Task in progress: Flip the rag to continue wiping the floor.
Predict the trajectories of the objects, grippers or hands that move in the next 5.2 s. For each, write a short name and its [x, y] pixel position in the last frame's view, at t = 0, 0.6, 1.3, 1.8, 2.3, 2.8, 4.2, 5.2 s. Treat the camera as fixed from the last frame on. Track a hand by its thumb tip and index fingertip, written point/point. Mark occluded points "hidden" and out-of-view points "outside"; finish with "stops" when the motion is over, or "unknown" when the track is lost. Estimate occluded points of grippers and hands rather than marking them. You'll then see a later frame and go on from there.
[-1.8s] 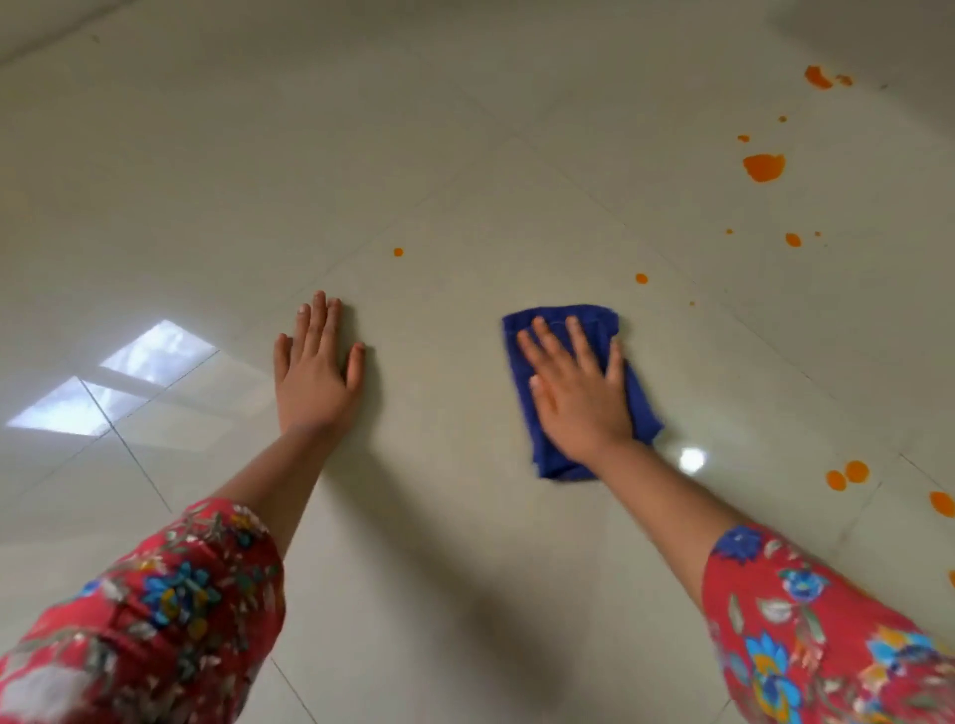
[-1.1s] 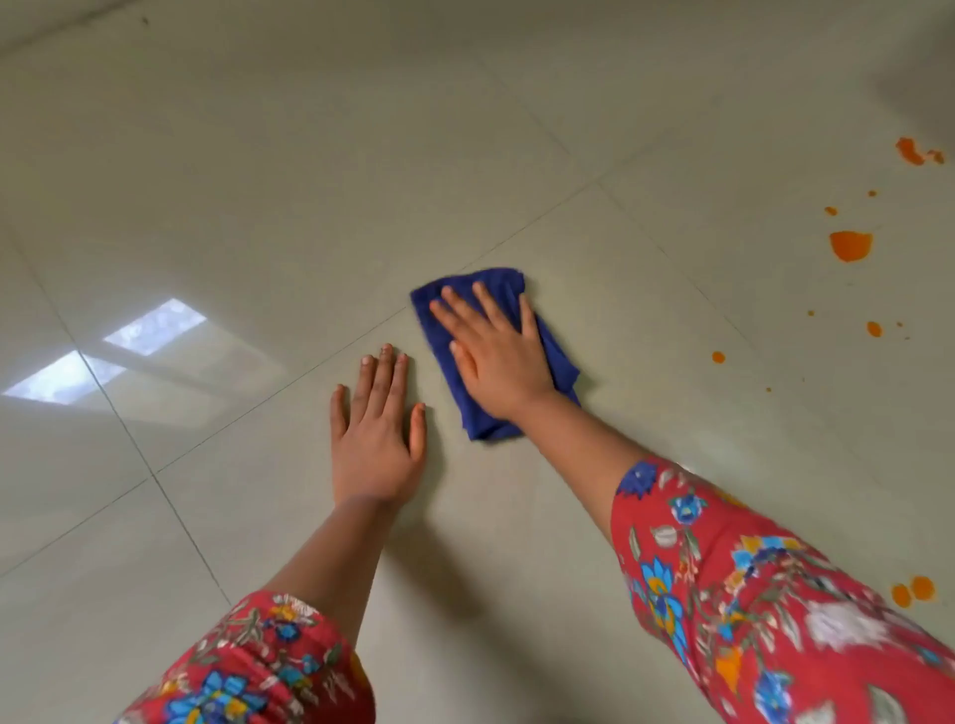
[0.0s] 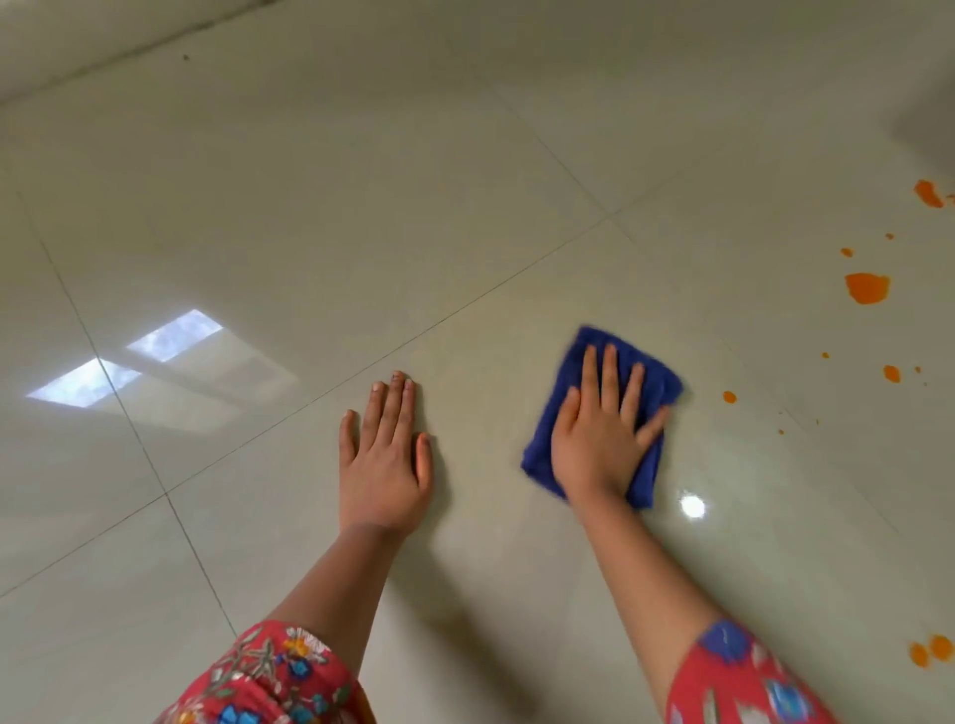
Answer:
blue rag: [603, 417] [644, 537] [734, 600] [810, 567] [805, 510] [826, 532] [817, 571] [792, 686]
left hand: [417, 434]/[404, 382] [429, 442]/[418, 390] [618, 476]/[608, 418] [617, 474]/[608, 416] [617, 474]/[610, 416] [627, 478]/[610, 419] [615, 472]/[605, 414] [687, 563]/[689, 504]
right hand: [574, 391]/[597, 352] [606, 522]/[596, 466] [686, 585]/[666, 527] [774, 538]/[769, 486] [772, 489]/[759, 442] [785, 510]/[778, 458] [778, 543]/[772, 487] [746, 659]/[745, 594]

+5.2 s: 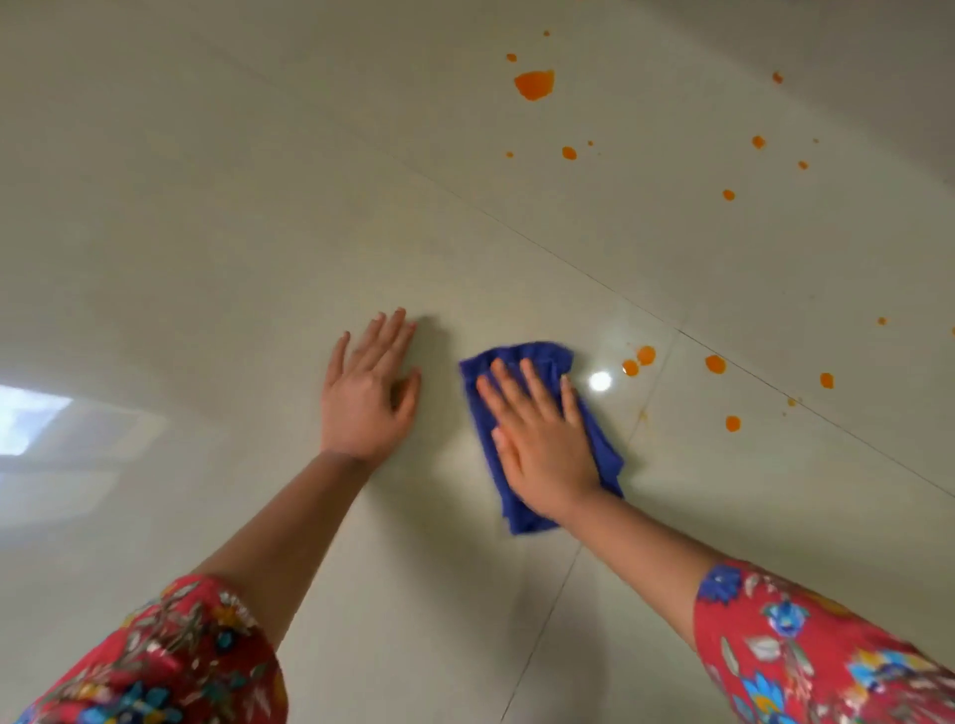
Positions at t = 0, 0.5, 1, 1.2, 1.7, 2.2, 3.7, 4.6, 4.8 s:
blue rag: [536, 434] [597, 549] [711, 599] [711, 587] [789, 510] [794, 522] [796, 531] [744, 375] [667, 341]
left hand: [412, 370]/[408, 322] [492, 452]/[485, 386] [507, 454]/[491, 388] [529, 458]/[516, 393] [598, 409]/[576, 354] [654, 418]/[620, 353] [625, 413]/[597, 355] [575, 406]/[558, 354] [568, 402]/[551, 353]
right hand: [497, 431]/[485, 380] [559, 547]/[541, 491] [688, 563]/[701, 511] [647, 565]/[675, 510] [751, 493]/[749, 455] [764, 501]/[757, 454] [755, 526]/[741, 475] [717, 360]/[708, 320] [642, 330]/[627, 291]

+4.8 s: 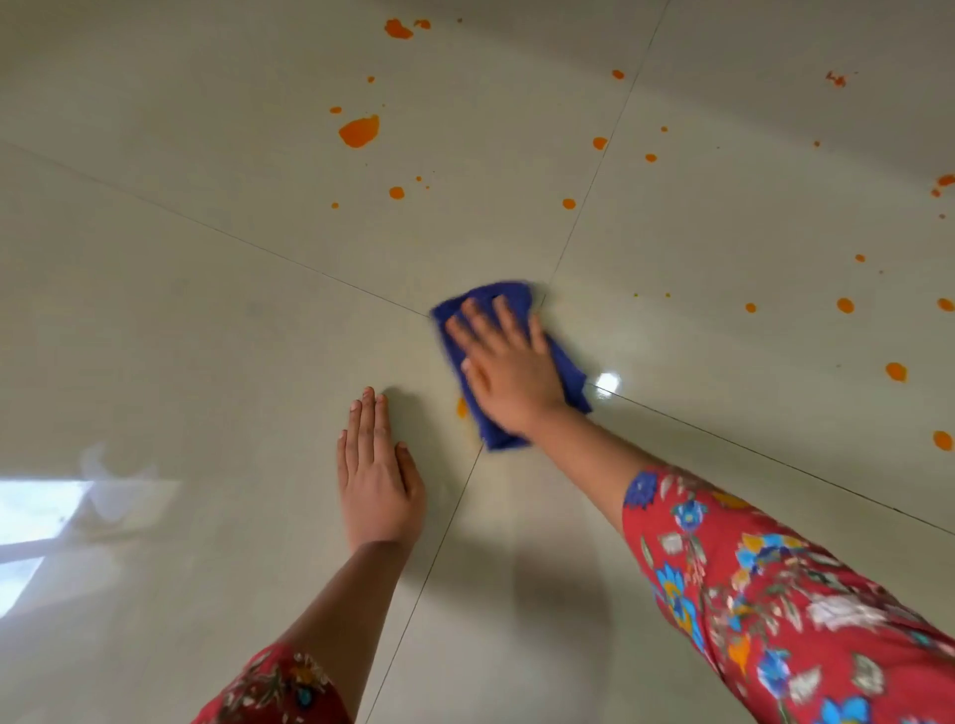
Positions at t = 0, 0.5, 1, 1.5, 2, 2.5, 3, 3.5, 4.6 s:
blue rag: [504, 364] [503, 428] [468, 421] [439, 363] [719, 475] [510, 532] [497, 516] [619, 553] [716, 567]
left hand: [393, 447]/[374, 398] [390, 448]/[374, 400] [382, 452]/[365, 404] [383, 452]/[361, 403] [387, 444]/[392, 400] [351, 474]/[352, 428] [372, 454]/[371, 415] [521, 475]/[524, 419] [603, 499]/[586, 433]
right hand: [470, 358]/[459, 319] [470, 428]/[451, 385] [436, 424]/[408, 390] [405, 359]/[392, 318] [690, 444]/[709, 406] [468, 536]/[446, 486] [453, 516]/[439, 465] [576, 537]/[574, 483] [670, 546]/[673, 490]

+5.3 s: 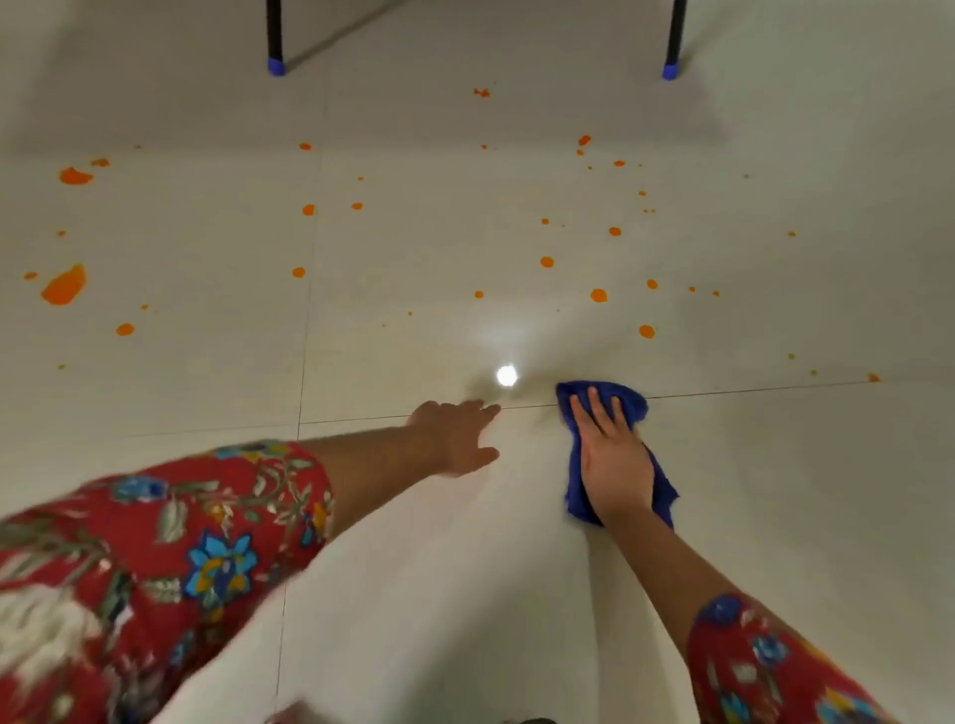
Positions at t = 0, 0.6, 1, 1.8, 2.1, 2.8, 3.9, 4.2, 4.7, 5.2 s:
blue rag: [612, 455] [644, 450] [716, 434] [817, 458] [847, 460] [781, 376] [816, 339] [788, 262] [750, 234] [694, 207]
left hand: [496, 444]/[496, 394] [469, 414]/[471, 387] [594, 379]/[597, 361] [673, 411]/[690, 375] [698, 417]/[714, 364] [700, 417]/[708, 365] [709, 328]/[683, 255] [691, 289]/[672, 220] stops
right hand: [589, 436]/[580, 399] [640, 400]/[608, 370] [713, 395]/[728, 361] [792, 433]/[809, 403] [820, 436]/[836, 408] [753, 356]/[760, 326] [786, 319]/[791, 295] [763, 245]/[778, 223] [725, 219]/[731, 197] [670, 201]/[662, 180]

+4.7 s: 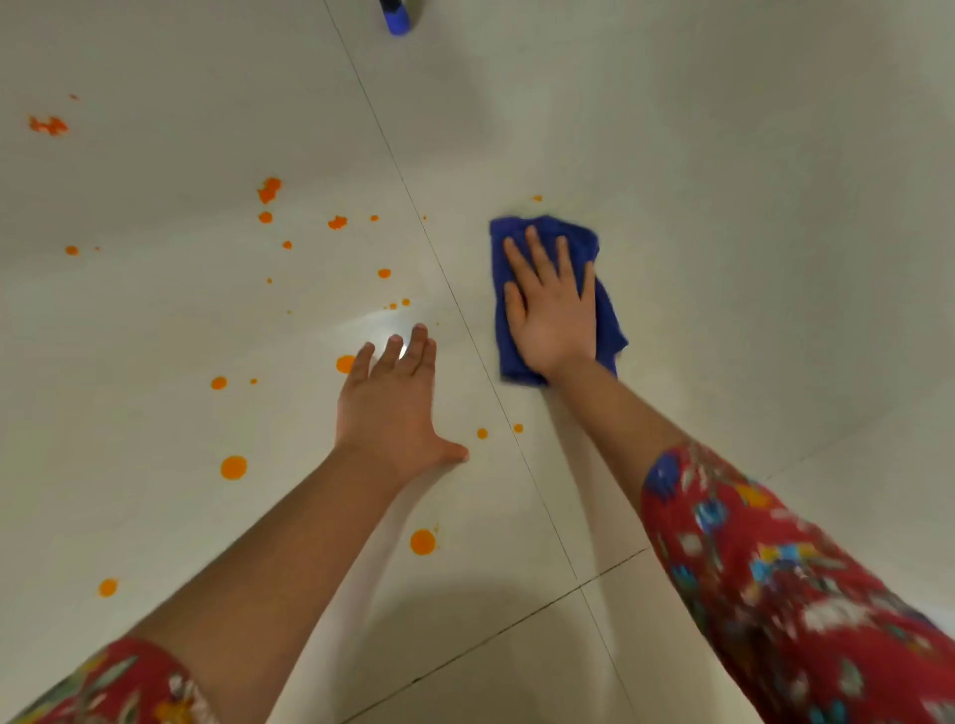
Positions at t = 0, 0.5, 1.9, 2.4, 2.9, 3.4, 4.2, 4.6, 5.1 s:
blue rag: [552, 300] [466, 276] [501, 541] [457, 585] [403, 564] [379, 491] [401, 523] [379, 517] [329, 612]
left hand: [473, 440]/[431, 322] [473, 437]/[431, 318] [334, 618]/[253, 528] [312, 629]/[206, 556] [313, 625]/[211, 550] [312, 618]/[213, 550] [249, 708]/[100, 666] [251, 701]/[111, 660] [247, 711]/[106, 660]
right hand: [514, 286]/[517, 243] [427, 278]/[411, 237] [451, 538]/[440, 478] [406, 588]/[390, 525] [353, 573]/[332, 513] [318, 500]/[316, 441] [355, 531]/[322, 484] [332, 523]/[305, 470] [337, 558]/[330, 495]

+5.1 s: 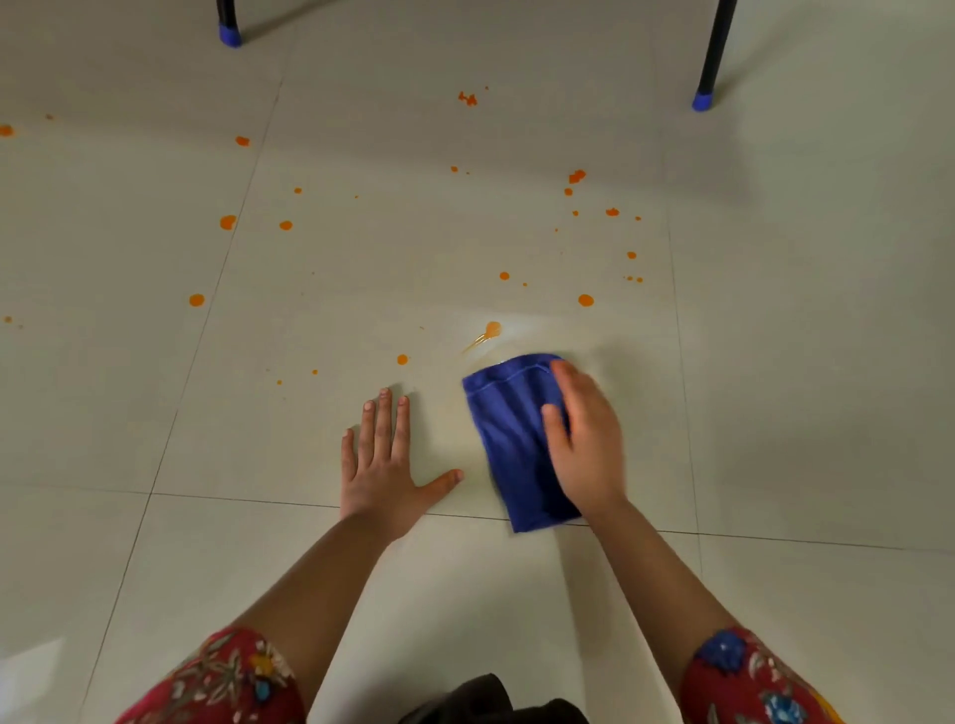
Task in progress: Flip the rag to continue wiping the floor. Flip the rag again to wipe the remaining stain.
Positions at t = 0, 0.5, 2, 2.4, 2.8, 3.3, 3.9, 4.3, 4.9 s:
blue rag: [525, 440] [522, 446] [592, 454] [597, 400] [652, 430] [662, 420] [646, 403] [650, 417] [607, 470]
left hand: [459, 467]/[394, 394] [533, 407]/[522, 433] [600, 423]/[610, 425] [534, 306]/[519, 281] [605, 353]/[605, 419] [611, 301]/[565, 297] [592, 349]/[612, 330] [571, 408]/[561, 418] [545, 515]/[557, 481]
right hand: [552, 404]/[558, 367] [537, 440]/[527, 445] [635, 436]/[642, 372] [655, 425]/[630, 416] [706, 391]/[690, 361] [752, 380]/[781, 368] [743, 398]/[729, 355] [718, 449]/[709, 446] [647, 542]/[635, 499]

